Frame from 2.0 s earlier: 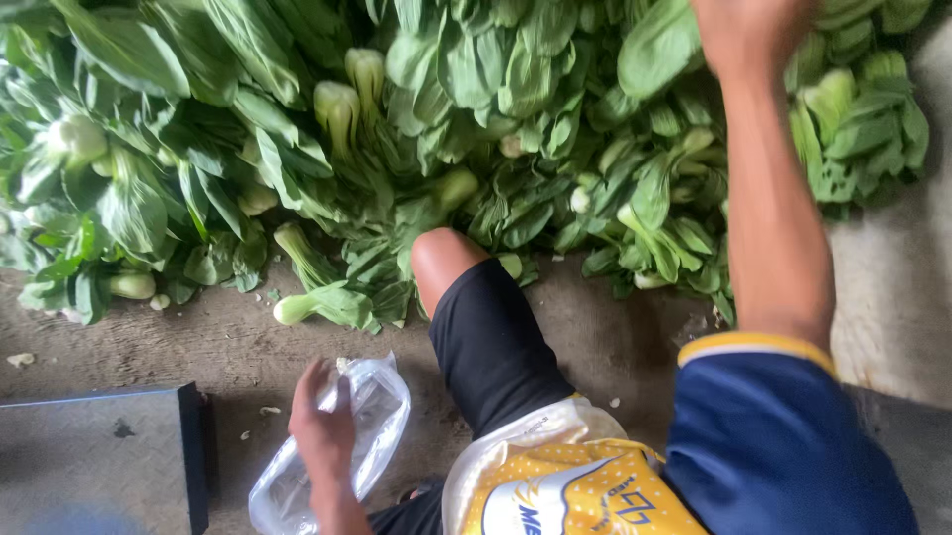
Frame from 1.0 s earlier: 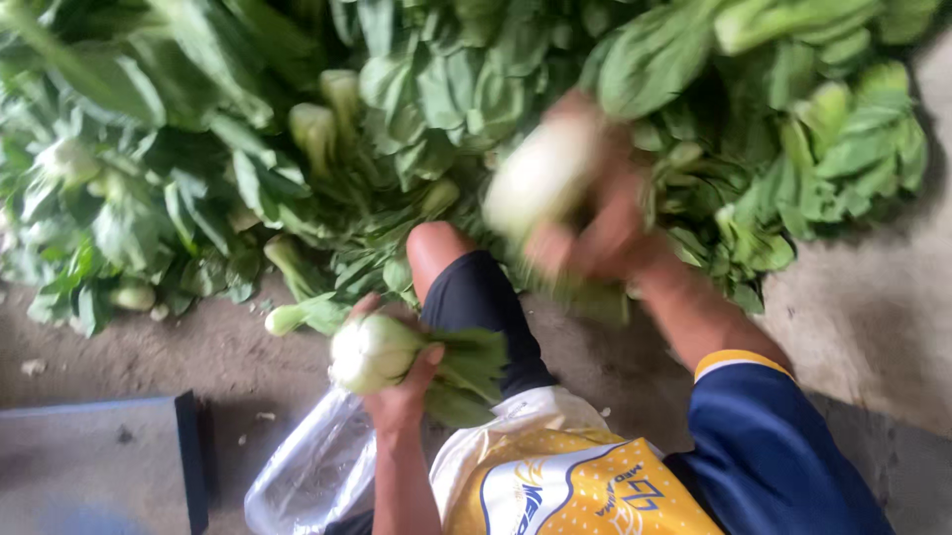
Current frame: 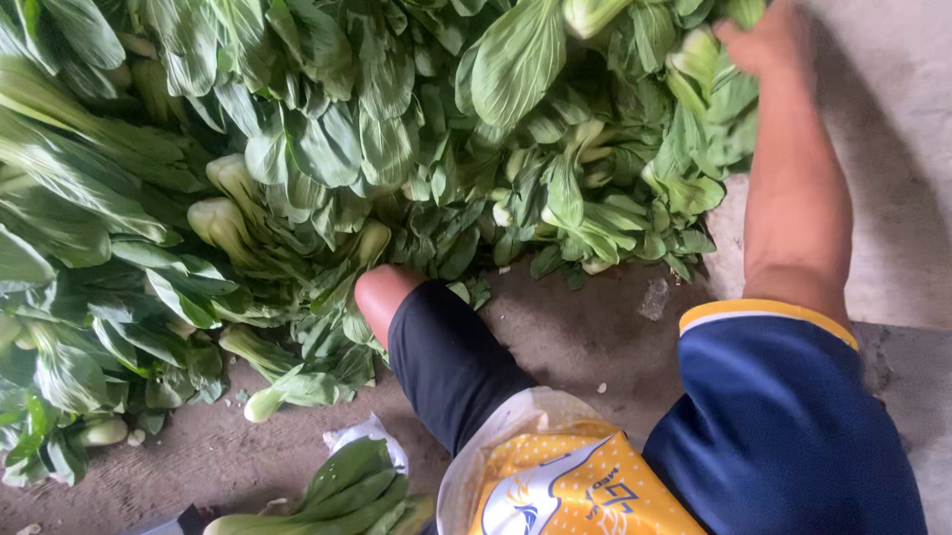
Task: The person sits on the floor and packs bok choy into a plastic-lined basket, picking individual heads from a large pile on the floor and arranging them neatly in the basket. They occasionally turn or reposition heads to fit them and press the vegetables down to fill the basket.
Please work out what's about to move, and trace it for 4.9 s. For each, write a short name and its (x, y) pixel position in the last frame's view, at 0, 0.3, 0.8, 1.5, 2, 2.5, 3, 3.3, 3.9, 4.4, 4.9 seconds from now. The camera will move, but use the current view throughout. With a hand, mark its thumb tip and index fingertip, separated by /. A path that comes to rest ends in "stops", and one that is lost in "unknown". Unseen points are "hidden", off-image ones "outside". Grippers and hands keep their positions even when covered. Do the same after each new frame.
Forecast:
clear plastic bag with rolled rim: (364, 446) (364, 446) (364, 446) (364, 446) (337, 417) (337, 417) (334, 442) (342, 461) (342, 467) (348, 479) (333, 521)
bunch of three bok choy heads: (327, 502) (311, 501) (291, 428) (234, 495) (317, 484) (327, 489) (333, 492) (360, 473) (335, 487) (343, 497) (351, 499)
left hand: (339, 480)/(309, 475) (316, 489)/(281, 488) (290, 474)/(244, 467) outside (304, 532)/(303, 529) (295, 513)/(300, 504) (288, 521)/(284, 516) (291, 524)/(284, 519) outside (382, 532)/outside outside

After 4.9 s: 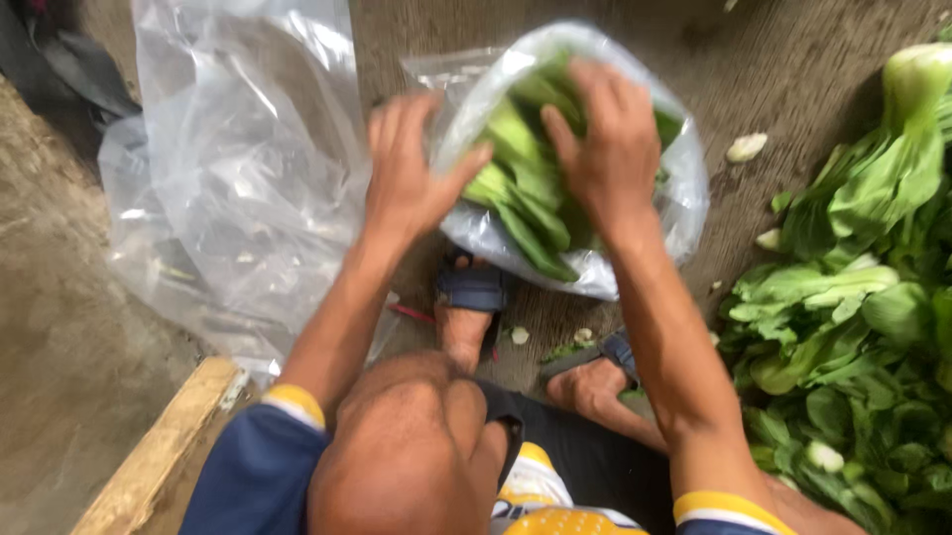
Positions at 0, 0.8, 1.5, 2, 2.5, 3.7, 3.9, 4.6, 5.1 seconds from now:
clear plastic bag with rolled rim: (573, 160) (568, 183) (531, 188) stops
bunch of three bok choy heads: (558, 163) (521, 196) (508, 169) stops
bunch of three bok choy heads: hidden hidden hidden hidden outside (691, 372) (711, 392) (671, 349) (703, 320)
left hand: (491, 146)/(445, 91) (541, 99)/(561, 53) (541, 209)/(596, 138) (493, 236)/(572, 188) (568, 167)/(623, 117) (717, 475)/(756, 432) outside/(817, 488) (748, 474)/(762, 397) (811, 497)/(832, 420)
right hand: (535, 124)/(559, 81) (536, 152)/(537, 120) (683, 226)/(699, 226) (709, 383)/(713, 355) outside outside outside (746, 457)/(773, 428) outside

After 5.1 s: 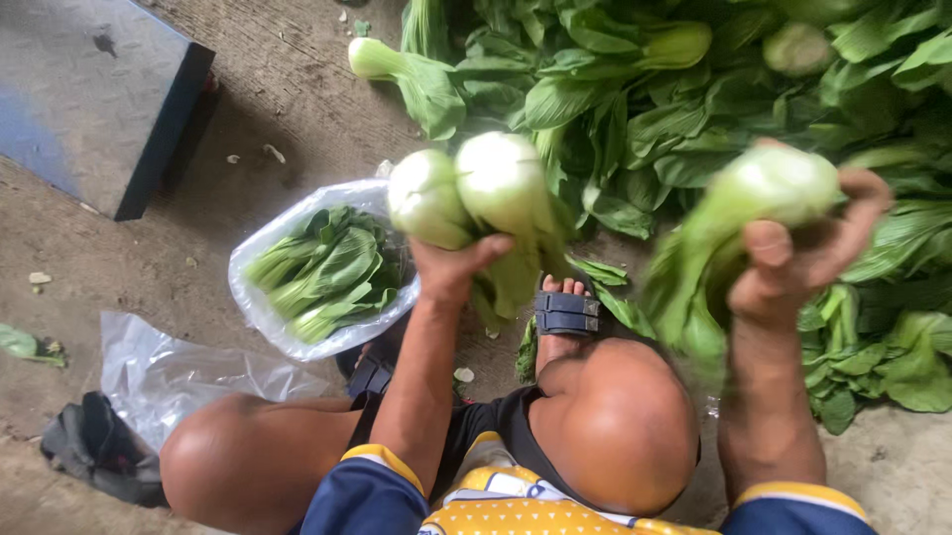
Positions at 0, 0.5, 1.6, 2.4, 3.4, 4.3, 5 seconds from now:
clear plastic bag with rolled rim: (324, 270) (324, 270) (362, 263) (394, 230) (413, 240) (359, 259) (362, 253)
bunch of three bok choy heads: (479, 211) (326, 50) (411, 230) (449, 237) (444, 231) (382, 245) (399, 245)
left hand: (509, 237)/(477, 185) (216, 163)/(132, 83) (378, 263)/(359, 182) (442, 201)/(455, 171) (474, 260)/(486, 246) (426, 277)/(415, 246) (427, 241)/(407, 205)
right hand: (729, 235)/(804, 174) (281, 95)/outside (457, 201)/(458, 198) (481, 185)/(489, 175) (507, 249)/(514, 239) (405, 195)/(419, 183) (449, 198)/(454, 196)

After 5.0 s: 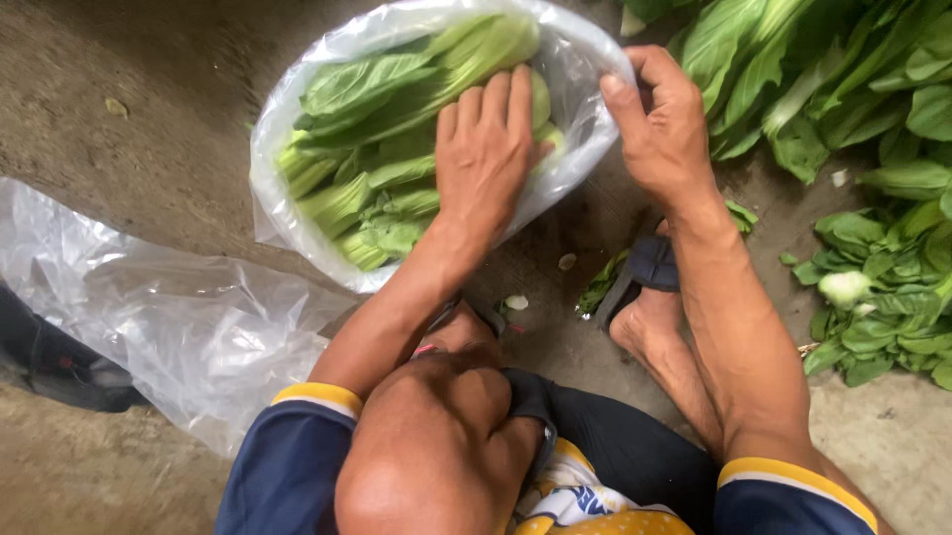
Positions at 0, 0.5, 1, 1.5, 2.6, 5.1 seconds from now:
clear plastic bag with rolled rim: (434, 141) (439, 136) (456, 122) (473, 107) (431, 128) (457, 156)
bunch of three bok choy heads: (350, 201) (350, 201) (350, 201) (346, 191) (307, 208) (373, 196)
bunch of three bok choy heads: (439, 104) (460, 114) (482, 107) (482, 102) (441, 127) (459, 146)
left hand: (534, 138)/(521, 74) (536, 96)/(519, 28) (526, 64)/outside (288, 199)/(255, 184) (245, 175)/(212, 143) (310, 157)/(285, 140)
right hand: (608, 82)/(607, 75) (562, 22)/(555, 15) unknown

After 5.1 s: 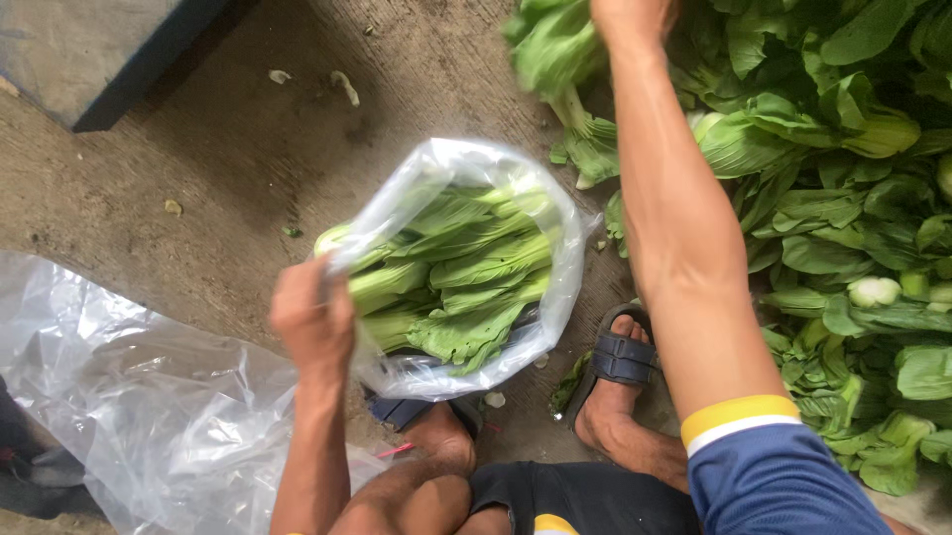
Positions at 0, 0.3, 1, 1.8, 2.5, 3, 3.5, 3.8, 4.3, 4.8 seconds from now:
clear plastic bag with rolled rim: (454, 270) (435, 264) (435, 264) (435, 264) (435, 264) (435, 264) (435, 264) (435, 264) (431, 220) (417, 219)
bunch of four bok choy heads: hidden hidden (809, 379) (652, 304) (621, 310) (599, 266) (694, 283) (575, 218) (395, 257) (395, 279)
left hand: (345, 264)/(327, 250) (454, 262)/(392, 200) (808, 406)/(790, 309) (689, 332)/(650, 244) (651, 328)/(628, 277) (628, 296)/(598, 239) (702, 317)/(683, 268) (586, 305)/(542, 238) (315, 297)/(319, 287) (301, 209)/(304, 197)

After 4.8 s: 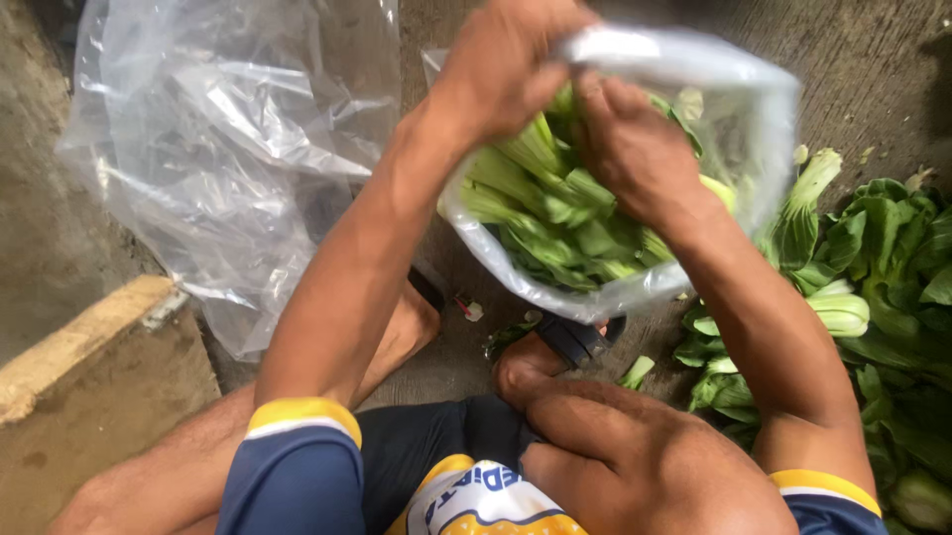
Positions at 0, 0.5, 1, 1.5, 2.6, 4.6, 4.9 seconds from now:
clear plastic bag with rolled rim: (617, 171) (607, 172) (610, 184) (598, 171) (550, 195) stops
bunch of four bok choy heads: (553, 193) (540, 208) (585, 238) (568, 228) (644, 267) outside outside
bunch of two bok choy heads: hidden hidden hidden hidden hidden (735, 493) outside
left hand: (577, 61)/(590, 55) (573, 62)/(585, 37) (571, 85)/(577, 52) (531, 92)/(538, 58) (457, 211)/(448, 163) (731, 525)/(802, 489) outside
right hand: (582, 123)/(587, 72) (509, 148)/(542, 84) (479, 181)/(484, 112) (565, 85)/(568, 54) (517, 247)/(524, 217) unknown

